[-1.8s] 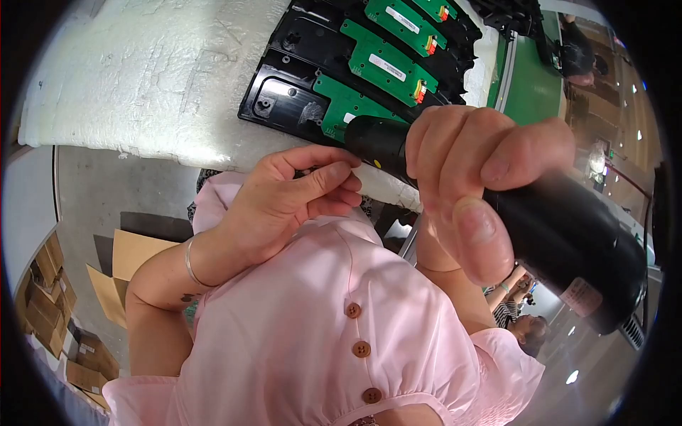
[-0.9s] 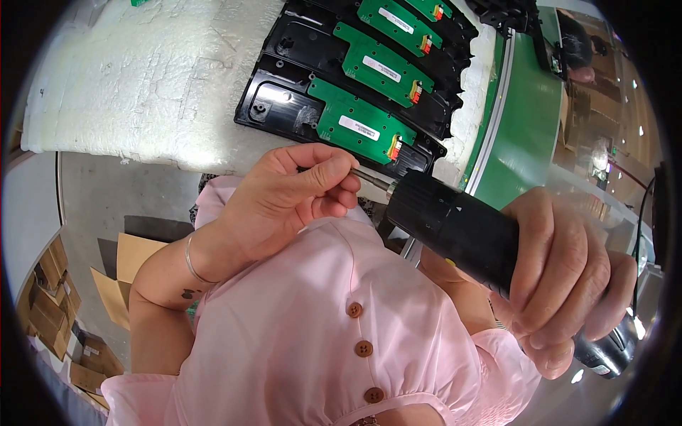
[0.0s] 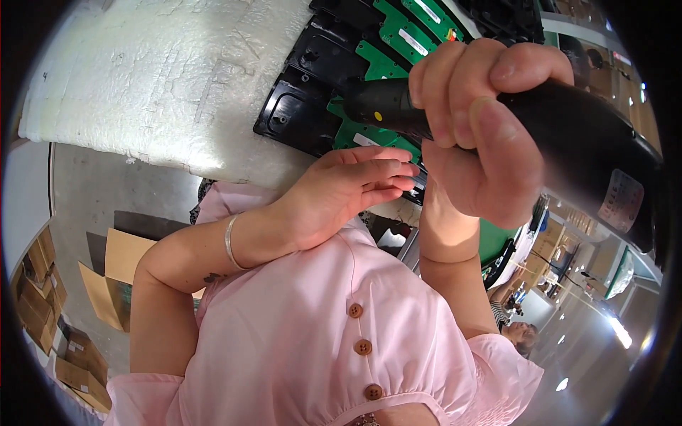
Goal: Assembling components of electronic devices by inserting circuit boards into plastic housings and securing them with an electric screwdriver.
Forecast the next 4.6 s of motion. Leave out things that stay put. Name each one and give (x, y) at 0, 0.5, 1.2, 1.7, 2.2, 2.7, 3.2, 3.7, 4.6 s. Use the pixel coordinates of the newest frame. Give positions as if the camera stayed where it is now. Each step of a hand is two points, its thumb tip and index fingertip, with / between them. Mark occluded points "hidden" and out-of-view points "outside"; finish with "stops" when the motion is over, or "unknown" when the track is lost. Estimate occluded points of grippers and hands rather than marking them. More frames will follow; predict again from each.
black electric screwdriver: (511, 130) (575, 149) (473, 136) (488, 128) stops
black housing with green board: (332, 128) (332, 128) (332, 128) (332, 128) (457, 101) (426, 108) (418, 97) (417, 109) (385, 180)
black housing with green board: (396, 35) (396, 35) (396, 35) (396, 35) (396, 35) (404, 35) outside (418, 26) (377, 146)
black housing with green board: (421, 11) (421, 11) (421, 11) (421, 11) (421, 11) (421, 11) outside (415, 15) (394, 121)
left hand: (394, 160)/(408, 157) (359, 138)/(387, 153) unknown
right hand: (493, 125)/(506, 59) (611, 155)/(621, 119) (478, 116)/(490, 103) (442, 163)/(466, 132) (454, 116)/(473, 94) (421, 68)/(430, 40) (427, 17)/outside (423, 61)/(454, 3) (390, 177)/(375, 93)

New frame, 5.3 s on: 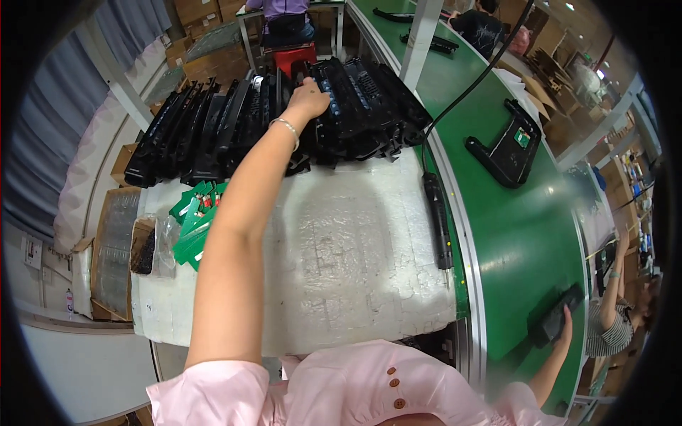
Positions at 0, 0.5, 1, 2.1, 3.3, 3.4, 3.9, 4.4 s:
black housing with green board: (556, 316) (555, 337) (555, 337) (555, 337) (555, 337) (555, 337) hidden hidden
black plastic housing: hidden hidden hidden hidden (377, 112) (372, 110) (346, 239) (339, 249)
black plastic housing: hidden hidden hidden hidden hidden hidden (397, 98) (364, 151)
left hand: (327, 92)/(312, 82) (321, 94)/(310, 86) (331, 93)/(318, 90) (336, 262)/(343, 248) (361, 109)/(355, 107) (351, 104)/(348, 97) (316, 231)/(334, 217) (346, 150)/(339, 135)
right hand: (565, 306)/(558, 306) (572, 270)/(584, 263) (526, 231)/(536, 214) (390, 338)/(386, 332) (394, 119)/(403, 101) (395, 114)/(401, 100) (396, 97)/(403, 95) (363, 196)/(368, 173)

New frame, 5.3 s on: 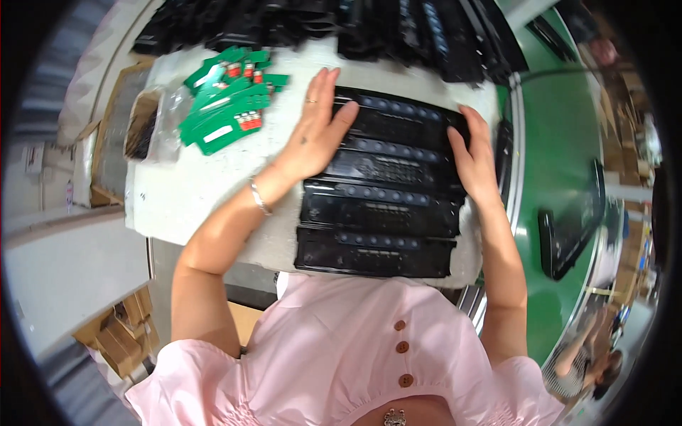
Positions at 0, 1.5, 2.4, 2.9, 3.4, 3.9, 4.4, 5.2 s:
green circuit board: hidden (322, 119) (396, 120) (397, 121) stops
green circuit board: hidden hidden (291, 96) (284, 94) (336, 107) (396, 166) (391, 163) hidden
green circuit board: hidden hidden (291, 129) (280, 131) (318, 131) (284, 110) (280, 111) (338, 133)
green circuit board: hidden hidden hidden hidden hidden (322, 117) (322, 120) (305, 116)
left hand: (348, 108)/(331, 72) (330, 120)/(337, 87) (281, 88)/(306, 74) (275, 87)/(303, 70) (336, 142)/(344, 90) (278, 90)/(284, 77) (279, 90)/(290, 77) (328, 114)/(348, 94)
right hand: (454, 127)/(464, 104) (353, 158)/(365, 119) (430, 139)/(426, 115) (438, 133)/(436, 120) (363, 138)/(377, 115) (430, 189)/(427, 162) (433, 182)/(431, 164) (359, 164)/(374, 141)

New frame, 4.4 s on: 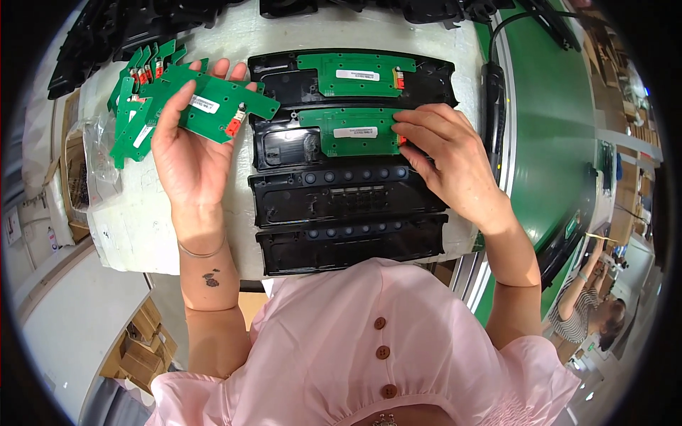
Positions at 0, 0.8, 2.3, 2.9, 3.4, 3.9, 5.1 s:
black electric screwdriver: (492, 117) (492, 117) (492, 117) (492, 117) (492, 117) (492, 117) (489, 131)
green circuit board: (205, 104) (277, 115) (358, 193) (364, 192) stops
green circuit board: (254, 103) (223, 111) (256, 114) (373, 230) (352, 247) (355, 239) (355, 246)
left hand: (188, 86)/(203, 62) (249, 101)/(278, 62) (201, 95)/(279, 51) (261, 220)/(215, 170) (311, 255)/(304, 245) (322, 255)/(316, 243) (80, 124)/(85, 138)
right hand: (411, 151)/(406, 129) (307, 154)/(323, 119) (400, 208)/(402, 187) (410, 252)/(413, 233) (393, 259)/(387, 243) (399, 249)/(393, 237) (492, 128)/(513, 103)

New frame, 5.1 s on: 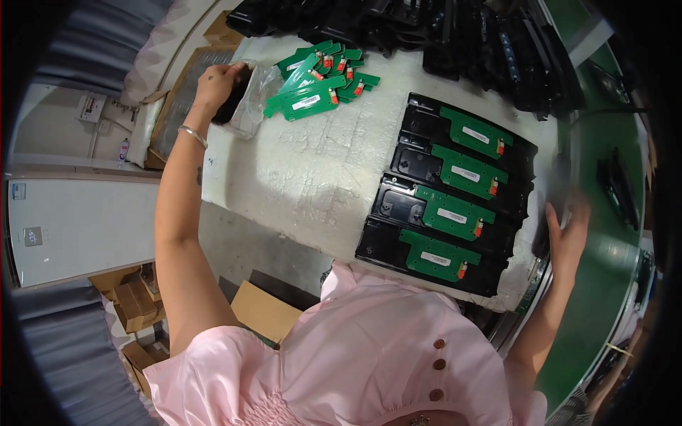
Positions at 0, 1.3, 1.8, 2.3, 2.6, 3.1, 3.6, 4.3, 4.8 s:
black electric screwdriver: (552, 213) (595, 226) (609, 239) (606, 246) (600, 242) (608, 234) (606, 236) (611, 249) (600, 231)
handful of black screws: hidden (462, 203) (481, 192) (486, 195) (465, 185) (302, 174) (214, 175) (461, 184) (471, 187)
left hand: (241, 64)/(236, 78) (481, 184)/(490, 193) (499, 173)/(507, 175) (494, 163)/(506, 180) (485, 151)/(493, 176) (211, 148)/(217, 153) (205, 156)/(218, 149) (478, 159)/(490, 164) (482, 160)/(494, 164)
right hand: (555, 204)/(573, 186) (581, 213)/(602, 190) unknown

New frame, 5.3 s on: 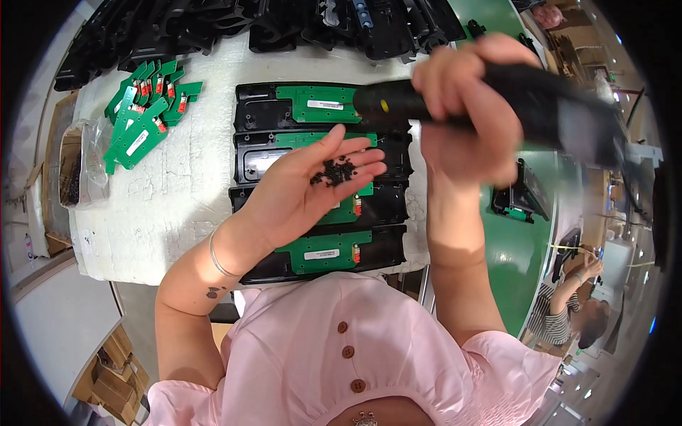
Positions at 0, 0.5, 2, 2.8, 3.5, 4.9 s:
black electric screwdriver: (490, 104) (436, 38) (447, 78) (412, 14) (450, 91) (387, 4)
handful of black screws: (335, 171) (318, 178) (313, 164) (309, 172) (293, 156) (319, 171)
left hand: (334, 129)/(370, 144) (327, 143)/(344, 153) (301, 122)/(335, 131) (318, 137)/(333, 146) (287, 116)/(307, 121) (321, 138)/(346, 136)
right hand: (466, 94)/(488, 43) (411, 27)/(411, 7) (464, 87)/(469, 18) (387, 0)/outside (538, 146)/(560, 45) outside

